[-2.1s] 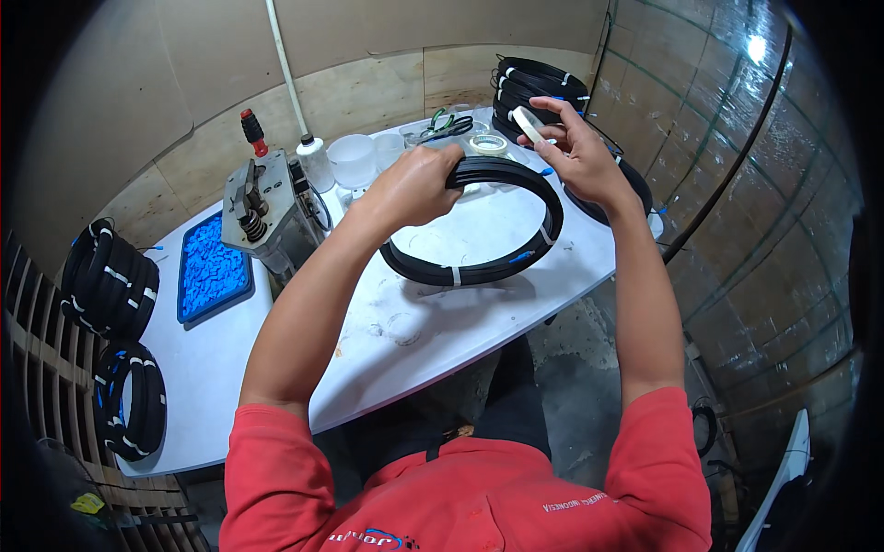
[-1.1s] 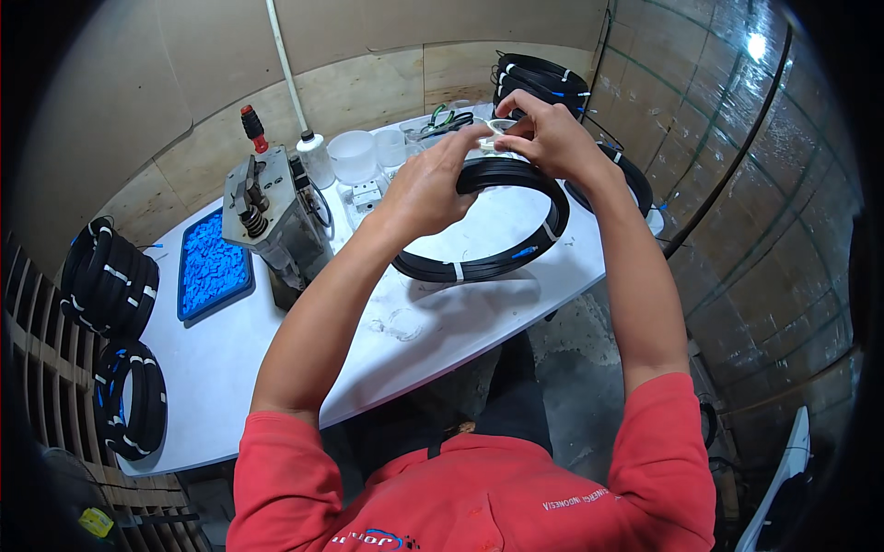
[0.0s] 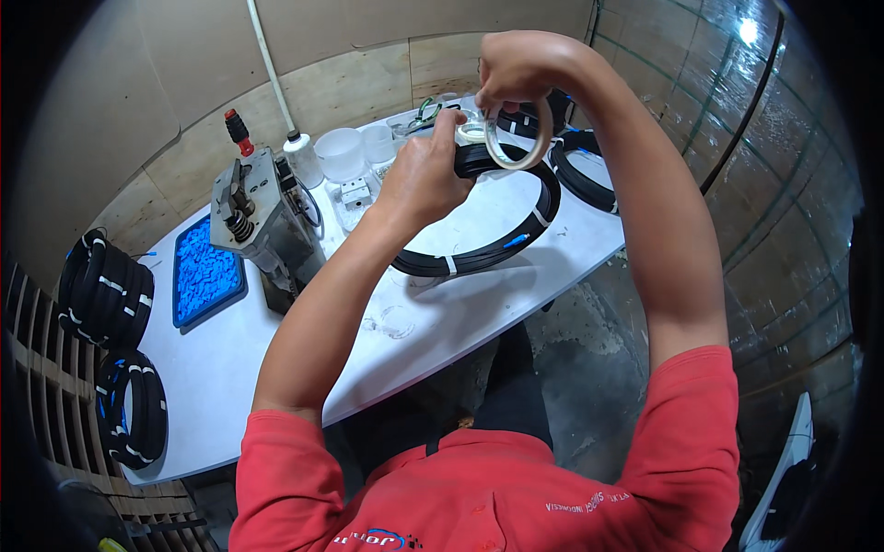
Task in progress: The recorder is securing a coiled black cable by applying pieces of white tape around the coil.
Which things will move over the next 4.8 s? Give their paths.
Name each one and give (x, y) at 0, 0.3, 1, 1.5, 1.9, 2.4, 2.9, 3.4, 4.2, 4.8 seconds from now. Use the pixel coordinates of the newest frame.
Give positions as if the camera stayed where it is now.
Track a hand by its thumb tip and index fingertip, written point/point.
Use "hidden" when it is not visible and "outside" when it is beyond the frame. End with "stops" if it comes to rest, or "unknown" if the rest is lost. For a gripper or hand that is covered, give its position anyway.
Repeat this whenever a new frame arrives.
roll of white tape: (518, 132) (513, 134) (524, 152) (489, 216) (491, 215) (498, 199) (498, 210) (483, 210) (472, 205) (464, 198)
left hand: (461, 174)/(456, 122) (468, 179)/(468, 132) (470, 174)/(478, 143) (465, 175)/(463, 142) (466, 174)/(463, 135) (468, 170)/(474, 131) (464, 168)/(474, 135) (456, 167)/(461, 135) (465, 176)/(464, 143) (458, 166)/(450, 157)
right hand: (483, 98)/(498, 98) (481, 118)/(499, 117) (508, 127)/(510, 115) (492, 210)/(492, 170) (489, 204)/(492, 147) (500, 195)/(494, 137) (496, 190)/(497, 161) (477, 207)/(474, 178) (461, 203)/(465, 169) (499, 137)/(512, 147)

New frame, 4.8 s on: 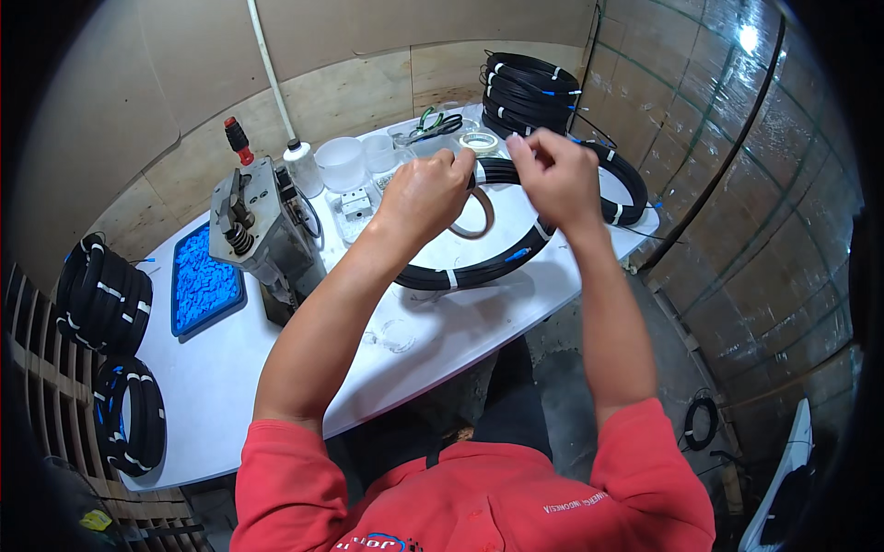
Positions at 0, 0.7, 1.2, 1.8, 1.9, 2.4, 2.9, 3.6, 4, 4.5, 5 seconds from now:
roll of white tape: (470, 211) (457, 141) (472, 135) (493, 224) (491, 229) (499, 247) (505, 245) (504, 224) (506, 218) (508, 211) (502, 198)
left hand: (464, 179)/(457, 170) (458, 192)/(448, 177) (455, 186)/(446, 174) (457, 188)/(458, 164) (455, 188)/(456, 165) (465, 189)/(461, 169) (467, 185)/(463, 170) (471, 186)/(466, 174) (467, 182)/(460, 171) (485, 180)/(451, 164) (499, 200)/(462, 163)
right hand: (507, 150)/(519, 160) (458, 138)/(453, 123) (490, 180)/(493, 133) (484, 237)/(492, 218) (486, 232)/(492, 221) (493, 204)/(484, 207) (502, 194)/(494, 202) (487, 195)/(490, 217) (483, 190)/(490, 203) (497, 210)/(523, 173) (508, 199)/(529, 153)

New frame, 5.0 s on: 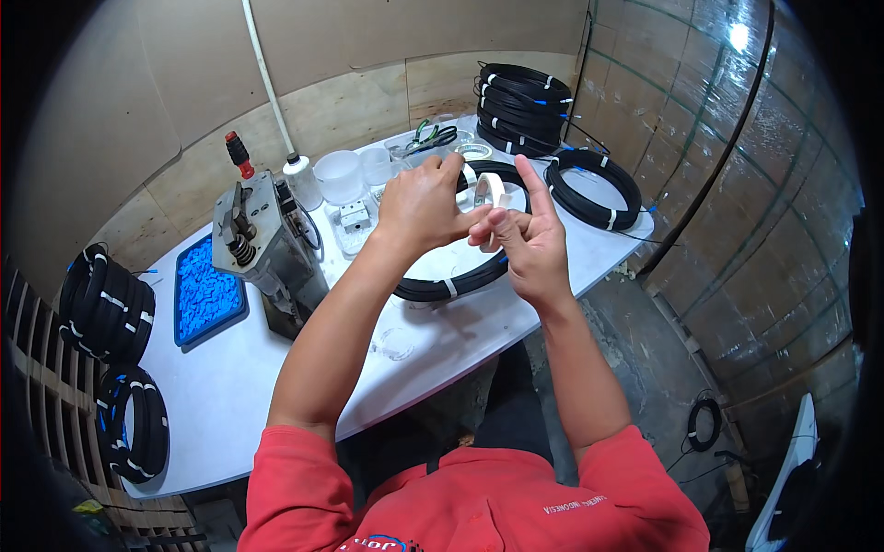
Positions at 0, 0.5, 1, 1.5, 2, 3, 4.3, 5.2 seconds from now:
roll of white tape: (489, 207) (484, 226) (540, 164) (500, 146) (479, 164) stops
left hand: (488, 209)/(451, 174) (469, 218)/(451, 182) (463, 199)/(434, 176) (428, 234)/(442, 201) (426, 238)/(440, 211) (455, 201)/(443, 183) (413, 188)/(406, 188) (412, 187)/(404, 189)
right hand: (495, 208)/(516, 162) (503, 183)/(494, 159) (523, 194)/(555, 127) (493, 165)/(491, 154) (480, 179)/(478, 177) (499, 214)/(501, 197) (509, 188)/(507, 177) (515, 188)/(514, 177)

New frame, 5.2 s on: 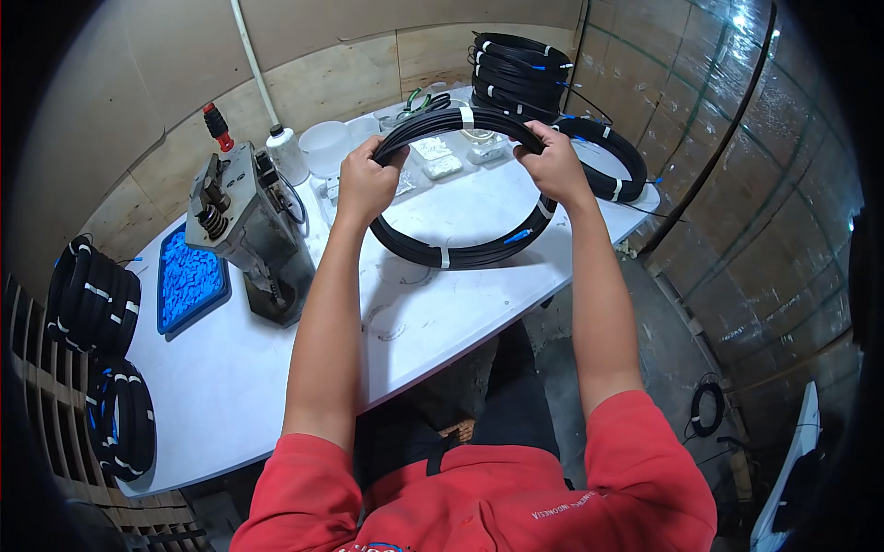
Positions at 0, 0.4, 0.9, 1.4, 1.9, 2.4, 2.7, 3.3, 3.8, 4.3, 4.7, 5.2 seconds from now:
black cable coil with white tape bands: (463, 189) (456, 186) (436, 192) (438, 188) (453, 186) (448, 183) (438, 182) (453, 178) (445, 169) (439, 195) stops
left hand: (403, 151)/(395, 154) (393, 165)/(386, 169) (430, 145)/(418, 128) (377, 162)/(362, 165) (391, 162)/(375, 161) (383, 159)/(371, 160) (373, 155)/(364, 161) (397, 157)/(381, 160) (370, 164)/(365, 174) (414, 156)/(394, 156) (390, 154)/(376, 153) (372, 184)/(374, 174)
right hand: (516, 151)/(515, 140) (514, 150)/(514, 139) (470, 154)/(468, 130) (484, 145)/(487, 133) (501, 147)/(503, 138) (489, 131)/(492, 128) (479, 131)/(483, 126) (503, 133)/(503, 130) (512, 154)/(518, 151) (497, 153)/(500, 141) (493, 150)/(494, 137) (501, 150)/(504, 140)

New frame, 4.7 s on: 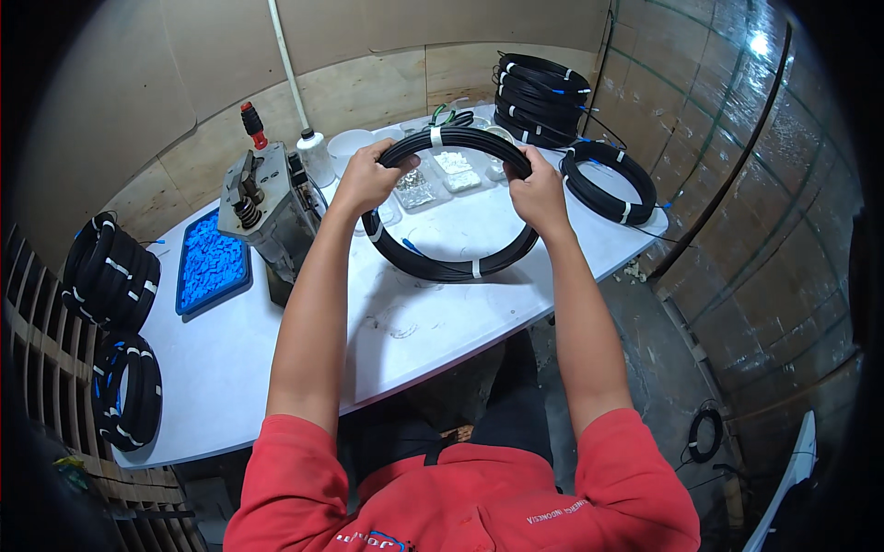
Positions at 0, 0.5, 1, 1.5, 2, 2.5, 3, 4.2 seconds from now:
black cable coil with white tape bands: (452, 204) (455, 204) (461, 204) (466, 203) (466, 202) (466, 203) (472, 203) (457, 205)
left hand: (415, 166)/(402, 164) (396, 192)/(398, 183) (405, 173)/(398, 171) (410, 168)/(401, 168) (419, 165)/(410, 165) (418, 168)/(412, 166) (426, 165)/(417, 160) (423, 192)/(407, 186)
right hand: (510, 168)/(512, 157) (518, 169)/(521, 160) (521, 171)/(524, 164) (503, 168)/(513, 145) (480, 147)/(492, 128) (476, 147)/(492, 131) (518, 158)/(518, 140) (510, 168)/(515, 150)

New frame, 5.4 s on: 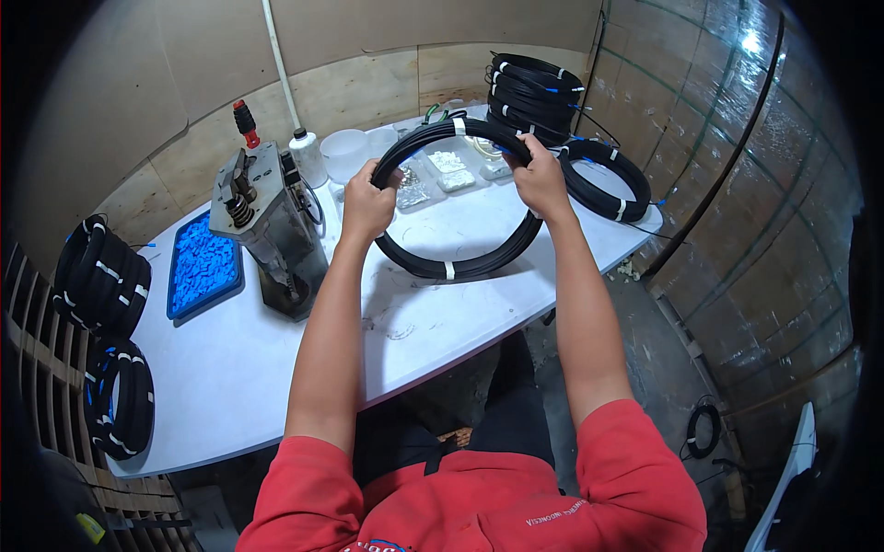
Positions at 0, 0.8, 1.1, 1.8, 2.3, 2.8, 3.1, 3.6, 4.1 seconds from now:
left hand: (397, 177)/(392, 170) (402, 175)/(390, 164) (398, 181)/(390, 171) (394, 178)/(382, 161) (411, 156)/(401, 125) (408, 160)/(400, 136) (402, 174)/(393, 171) (401, 185)/(395, 184) (386, 209)/(377, 200)
right hand: (507, 156)/(510, 145) (512, 160)/(516, 149) (512, 160)/(517, 150) (514, 158)/(519, 145) (512, 163)/(514, 145) (511, 165)/(514, 145) (518, 167)/(521, 149) (517, 171)/(525, 150) (500, 206)/(508, 196)

